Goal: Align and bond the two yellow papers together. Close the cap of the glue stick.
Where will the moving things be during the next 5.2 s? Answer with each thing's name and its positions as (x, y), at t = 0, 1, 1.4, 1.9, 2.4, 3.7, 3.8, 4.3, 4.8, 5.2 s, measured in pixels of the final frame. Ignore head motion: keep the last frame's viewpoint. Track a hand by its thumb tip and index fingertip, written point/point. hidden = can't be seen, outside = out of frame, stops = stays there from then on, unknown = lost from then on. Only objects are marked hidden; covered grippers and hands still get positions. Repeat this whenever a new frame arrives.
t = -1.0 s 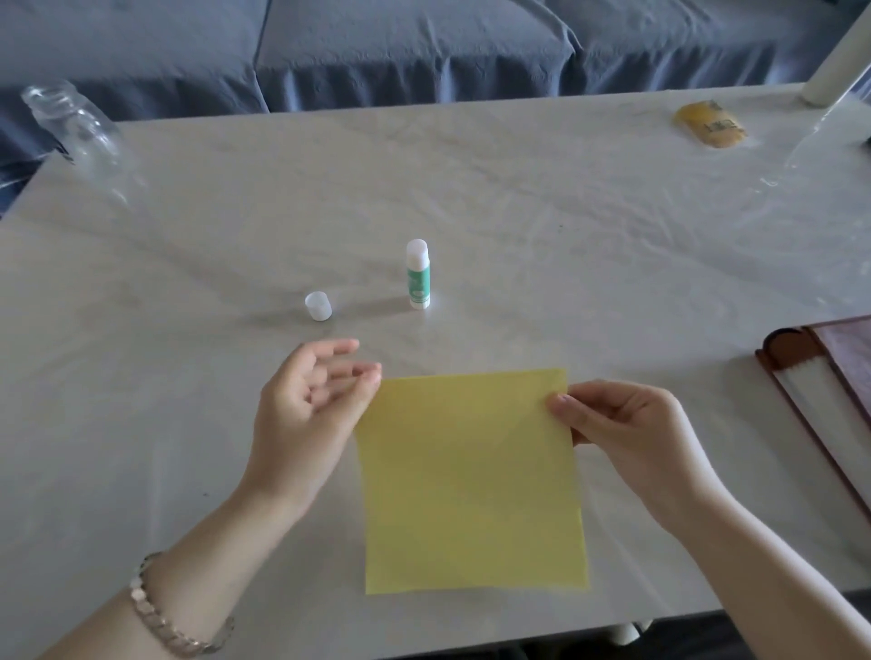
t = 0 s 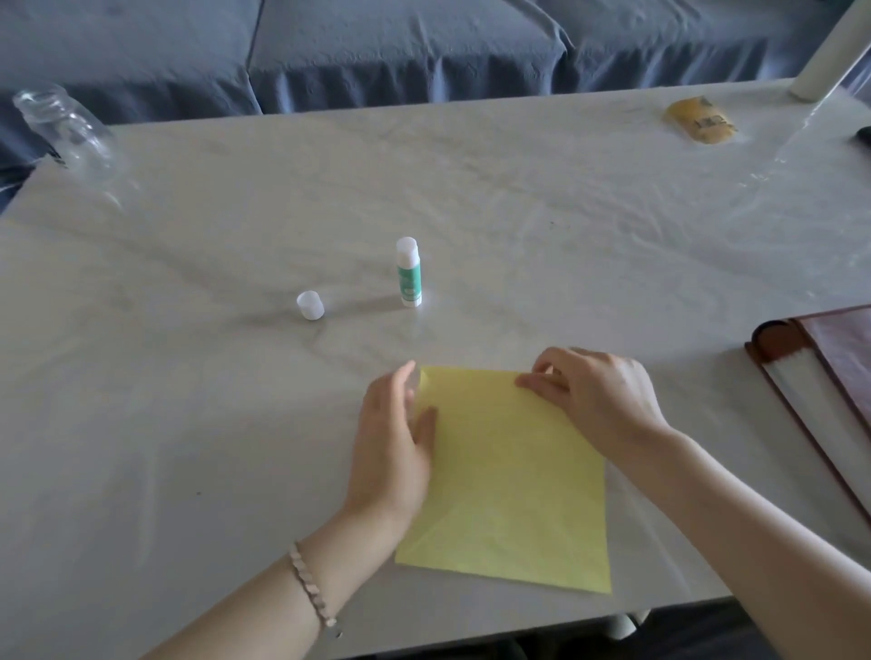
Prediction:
green and white glue stick: (410, 274) (410, 274) (409, 271) (425, 237) (445, 252) (486, 298) (484, 301) (479, 311) (484, 331) (500, 345)
left hand: (424, 396)/(415, 365) (475, 436)/(423, 382) (369, 337)/(356, 314) (448, 276)/(411, 304) (468, 341)/(434, 342) (460, 339)/(454, 325) (439, 308)/(464, 357) (461, 328)/(460, 361) (350, 310)/(315, 291) (319, 303)/(300, 307)
right hand: (516, 371)/(539, 372) (520, 364)/(521, 347) (394, 277)/(414, 254) (405, 216)/(414, 236) (472, 242)/(437, 240) (496, 295)/(481, 307) (490, 296)/(481, 308) (483, 309)/(477, 317) (477, 314)/(477, 325) (478, 323)/(481, 333)

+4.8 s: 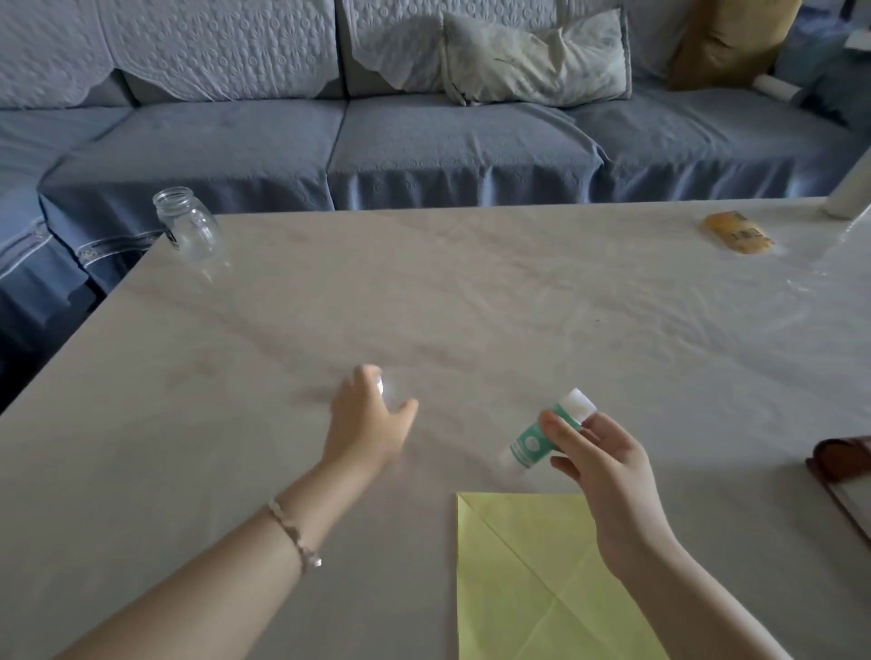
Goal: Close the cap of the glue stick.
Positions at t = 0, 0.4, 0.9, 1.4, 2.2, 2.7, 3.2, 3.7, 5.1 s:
green and white glue stick: (547, 433) (562, 447) (580, 437) (591, 454) (582, 425) (599, 417) (561, 447) (549, 457) (508, 459)
white glue stick cap: (380, 386) (375, 384) (487, 423) (515, 442) (541, 452) (571, 440) (563, 488) (551, 497) (510, 435)
left hand: (411, 394)/(380, 373) (380, 384)/(364, 386) (495, 442)/(473, 430) (530, 468)/(525, 429) (565, 463)/(558, 426) (577, 502)/(568, 424) (569, 525)/(545, 397) (553, 526)/(537, 418) (524, 445)/(531, 469)
right hand: (539, 414)/(539, 425) (539, 423)/(540, 432) (553, 456)/(551, 425) (542, 495)/(548, 445) (555, 437)/(552, 371) (538, 461)/(592, 348) (578, 557)/(548, 391) (548, 547)/(524, 417) (510, 495)/(500, 431)

